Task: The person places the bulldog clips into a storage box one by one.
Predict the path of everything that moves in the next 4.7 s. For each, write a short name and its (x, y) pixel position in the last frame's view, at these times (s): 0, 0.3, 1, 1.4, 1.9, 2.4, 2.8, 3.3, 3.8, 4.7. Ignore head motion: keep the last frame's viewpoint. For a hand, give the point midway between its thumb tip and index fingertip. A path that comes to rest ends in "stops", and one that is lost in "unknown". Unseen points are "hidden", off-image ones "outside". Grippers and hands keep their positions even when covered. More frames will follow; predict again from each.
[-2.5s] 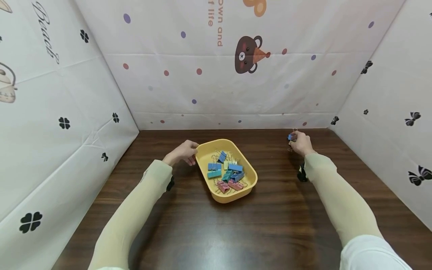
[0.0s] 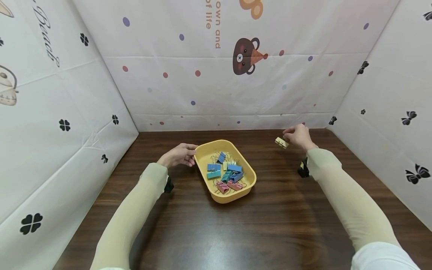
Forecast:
yellow bulldog clip: (281, 143) (275, 139) (258, 139) (247, 142) (234, 154) (229, 163) stops
right hand: (287, 134) (281, 130) (263, 128) (251, 131) (239, 139) (276, 131) (295, 130) (294, 133) (290, 138) (288, 138)

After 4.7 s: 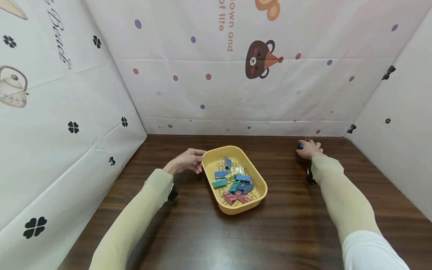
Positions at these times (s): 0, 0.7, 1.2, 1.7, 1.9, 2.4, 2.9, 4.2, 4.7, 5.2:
blue bulldog clip: (301, 146) (301, 150) (299, 154) (299, 155) (297, 155) (296, 158) (293, 155) (272, 147) (263, 148) (253, 152)
right hand: (302, 145) (308, 141) (308, 145) (310, 148) (309, 148) (309, 147) (306, 145) (283, 137) (273, 137) (262, 140)

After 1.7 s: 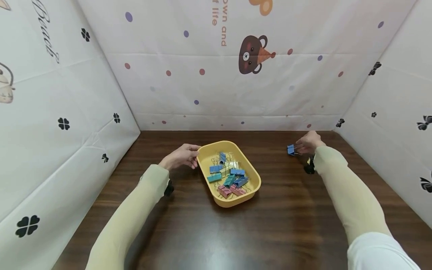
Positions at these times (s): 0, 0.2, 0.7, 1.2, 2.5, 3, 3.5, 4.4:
blue bulldog clip: (291, 149) (289, 149) (288, 152) (285, 149) (265, 142) (257, 142) (247, 146) (231, 165)
right hand: (301, 143) (300, 143) (300, 142) (297, 139) (276, 132) (266, 132) (255, 135) unknown

